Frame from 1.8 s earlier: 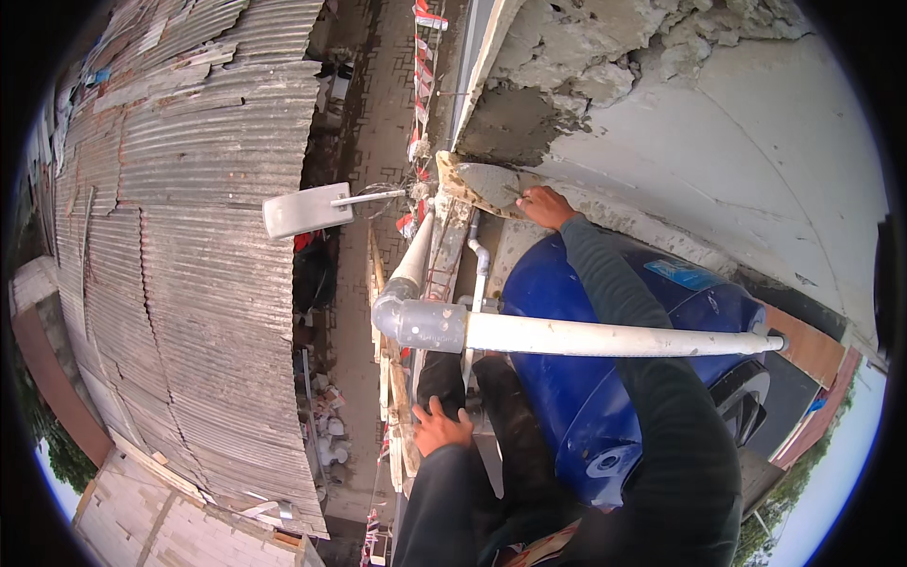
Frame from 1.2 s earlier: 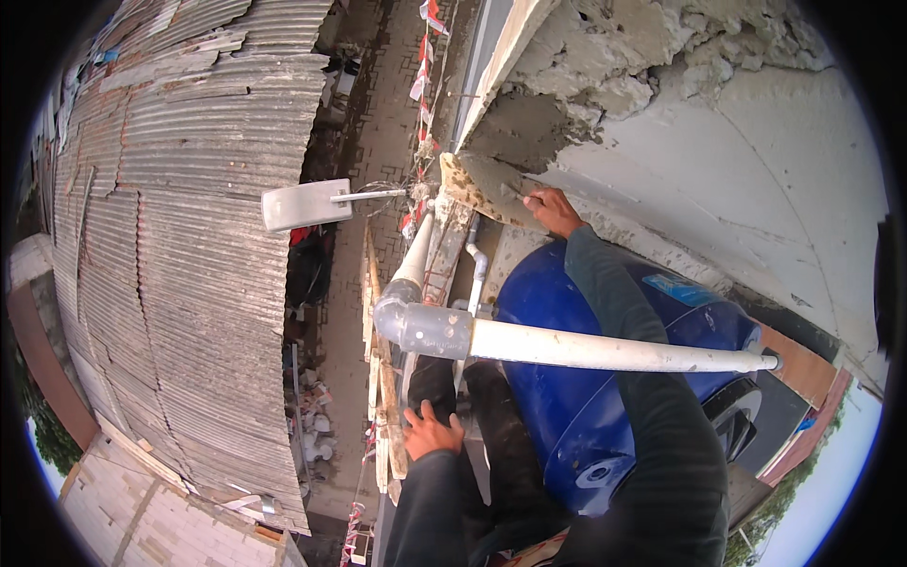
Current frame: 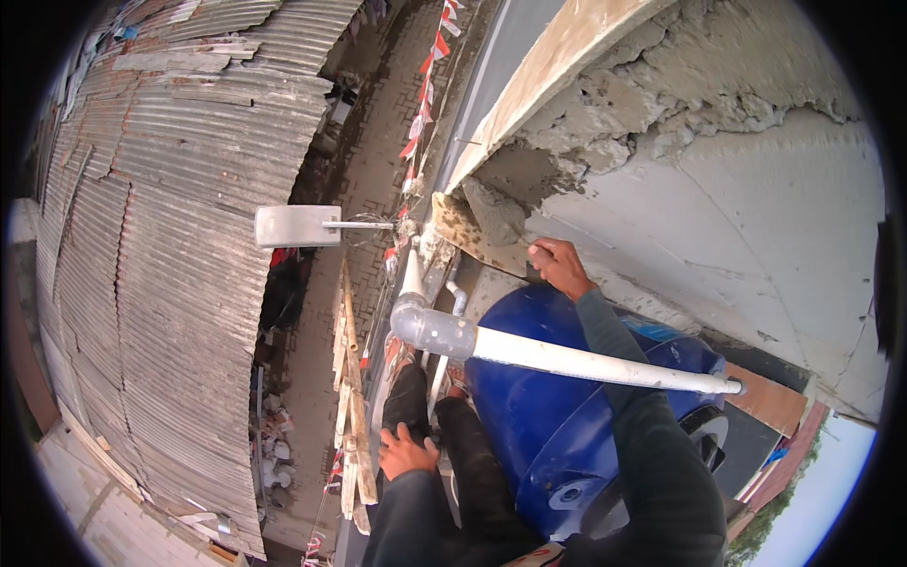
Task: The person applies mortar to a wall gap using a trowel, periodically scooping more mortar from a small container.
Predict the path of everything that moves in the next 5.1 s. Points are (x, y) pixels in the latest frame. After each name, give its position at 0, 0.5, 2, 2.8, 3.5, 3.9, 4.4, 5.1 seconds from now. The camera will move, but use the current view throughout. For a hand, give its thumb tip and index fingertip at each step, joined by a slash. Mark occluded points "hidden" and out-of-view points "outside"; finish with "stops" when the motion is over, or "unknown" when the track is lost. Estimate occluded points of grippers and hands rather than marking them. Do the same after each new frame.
pointed trowel with wooden handle: (507, 224) (505, 239) (526, 222) (536, 365) outside (711, 543) outside (694, 526)
left hand: (428, 443)/(399, 427) (427, 441)/(401, 427) (428, 439)/(400, 424) (427, 413)/(395, 390) (408, 362)/(384, 344) (415, 359)/(392, 338) (373, 372)/(350, 359) (397, 370)/(376, 353)
right hand: (532, 248)/(531, 258) (516, 252)/(519, 250) (557, 249)/(554, 256) (559, 388)/(560, 384) outside outside/(696, 566) outside (696, 542)/(690, 547)

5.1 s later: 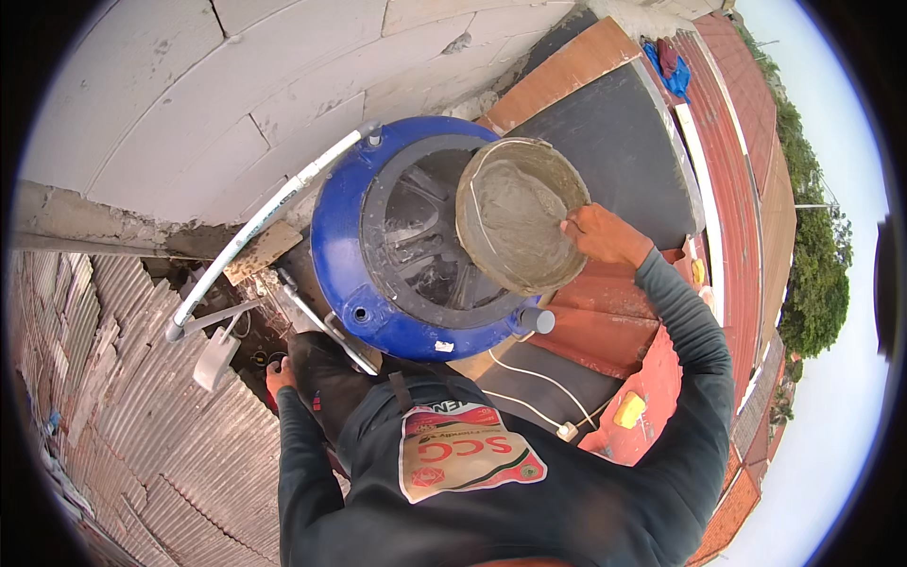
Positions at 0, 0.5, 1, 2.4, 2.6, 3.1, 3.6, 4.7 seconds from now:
pointed trowel with wooden handle: (546, 223) (593, 241) (656, 183) (177, 213) (160, 184) (207, 204) (189, 214) (623, 171)
left hand: (288, 357)/(279, 361) (295, 375)/(283, 381) (294, 357)/(281, 363) (391, 463)/(396, 471) (382, 456)/(387, 464) (378, 457)/(383, 464) (350, 430)/(351, 436) (301, 389)/(303, 397)
right hand: (572, 230)/(584, 239) (635, 248)/(631, 270) (710, 197)/(700, 223) (182, 179)/(198, 187) (169, 158)/(193, 167) (222, 184)/(242, 189) (206, 198)/(228, 200) (669, 197)/(676, 186)

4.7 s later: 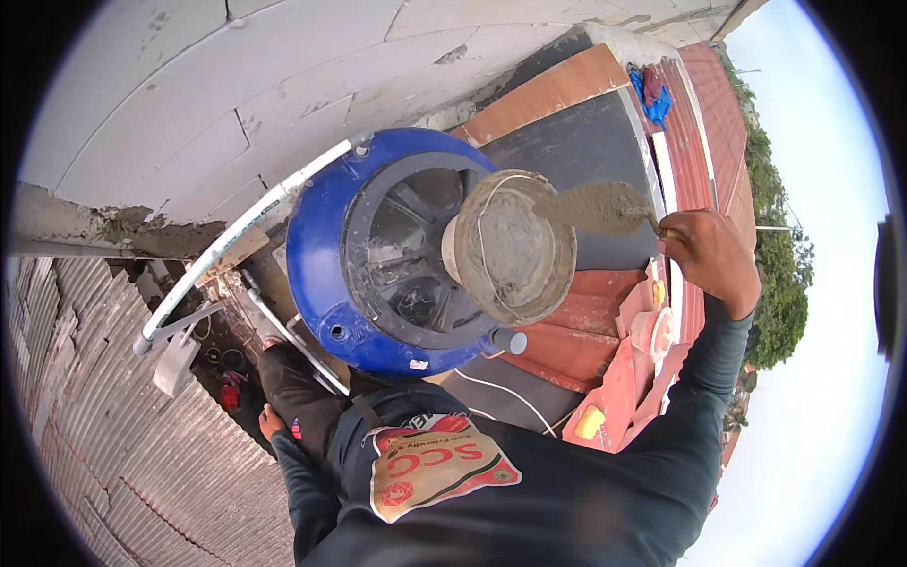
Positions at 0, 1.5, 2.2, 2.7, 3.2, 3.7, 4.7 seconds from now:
pointed trowel with wooden handle: (616, 210) (609, 199) (232, 151) (198, 246) (172, 214) (202, 219) (200, 266)
left hand: (264, 399)/(266, 407) (264, 387)/(257, 393) (309, 384)/(274, 397) (317, 390)/(285, 408) stops
right hand: (659, 241)/(665, 230) (675, 215)/(660, 226) (271, 124)/(294, 134) (214, 226)/(228, 223) (171, 183)/(189, 194) (216, 204)/(234, 200) (212, 247)/(229, 239)

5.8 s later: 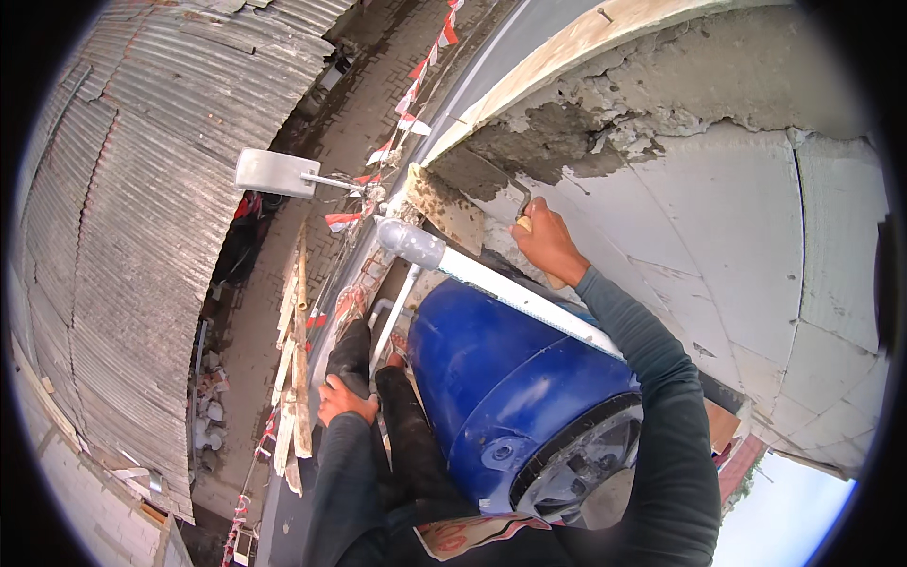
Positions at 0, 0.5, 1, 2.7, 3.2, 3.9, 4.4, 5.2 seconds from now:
pointed trowel with wooden handle: (507, 179) (557, 178) (512, 185) (546, 210) (611, 214) (711, 258) (582, 183) (748, 492)
left hand: (374, 399)/(330, 380) (373, 395)/(333, 377) (374, 393)/(334, 376) (373, 394)/(331, 375) (372, 394)/(334, 377) (372, 391)/(335, 376) (376, 391)/(339, 373) (471, 271)/(478, 210)
right hand: (517, 227)/(532, 212) (553, 232)/(567, 225) (520, 232)/(536, 220) (583, 238)/(576, 251) (641, 268)/(634, 265) (729, 294)/(700, 314) (584, 246)/(599, 234) (707, 543)/(717, 535)

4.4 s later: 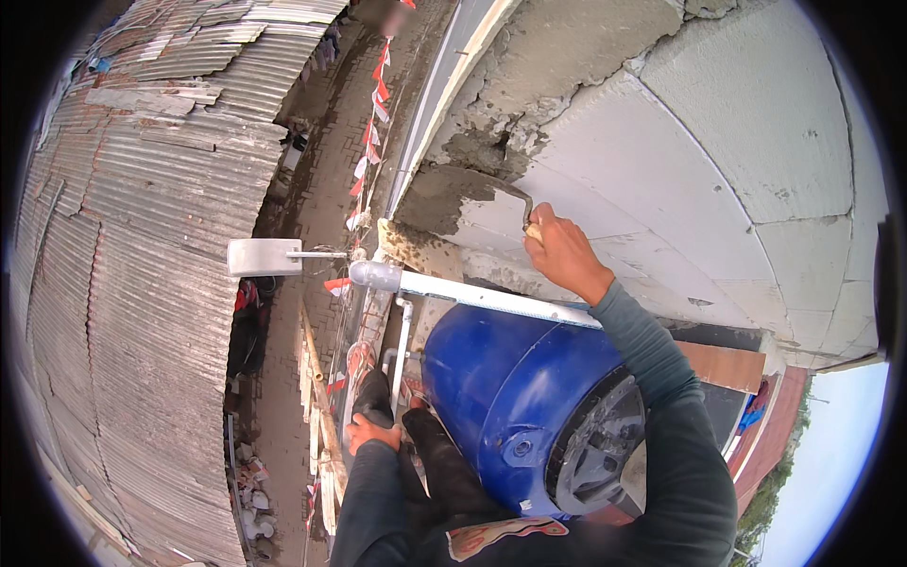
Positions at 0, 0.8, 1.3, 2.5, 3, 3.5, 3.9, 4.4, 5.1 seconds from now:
pointed trowel with wooden handle: (510, 190) (775, 406) (700, 479) (731, 491) (716, 353) (531, 263) (483, 205) (561, 197) (554, 201)
left hand: (397, 428)/(359, 420) (436, 291)/(418, 238) (411, 363)/(420, 323) (340, 390)/(335, 367) (304, 456)/(297, 436) (326, 525)/(316, 512) (345, 541)/(337, 533) (348, 521)/(337, 513) (356, 519)/(347, 511)
right hand: (529, 241)/(539, 227) (753, 470)/(761, 460) (689, 506)/(693, 506) (746, 515)/(731, 522) (752, 387)/(735, 395) (601, 236)/(594, 265) (559, 205)/(556, 235) (609, 217)/(604, 241) (603, 199)/(592, 226)

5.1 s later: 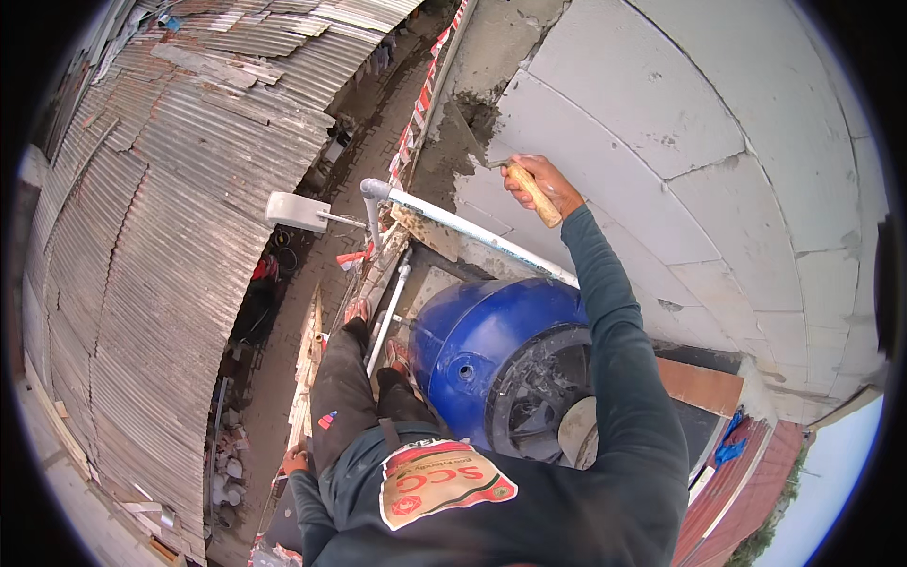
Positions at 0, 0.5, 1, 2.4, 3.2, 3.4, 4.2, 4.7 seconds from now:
pointed trowel with wooden handle: (479, 153) (453, 164) (462, 157) (631, 215) (591, 456) (608, 457) (685, 402) (515, 205)
left hand: (302, 453)/(297, 445) (295, 460)/(290, 453) (293, 450)/(290, 445) (292, 397)/(286, 389) (346, 290)/(352, 272) (316, 286)/(320, 265) (275, 352)/(270, 338) (256, 428)/(247, 420)
right hand: (515, 154)/(507, 173) (471, 180)/(475, 190) (486, 181)/(486, 190) (680, 263)/(672, 266) (596, 471)/(590, 483) (622, 487)/(607, 497) (708, 438)/(693, 445) (570, 228)/(563, 244)

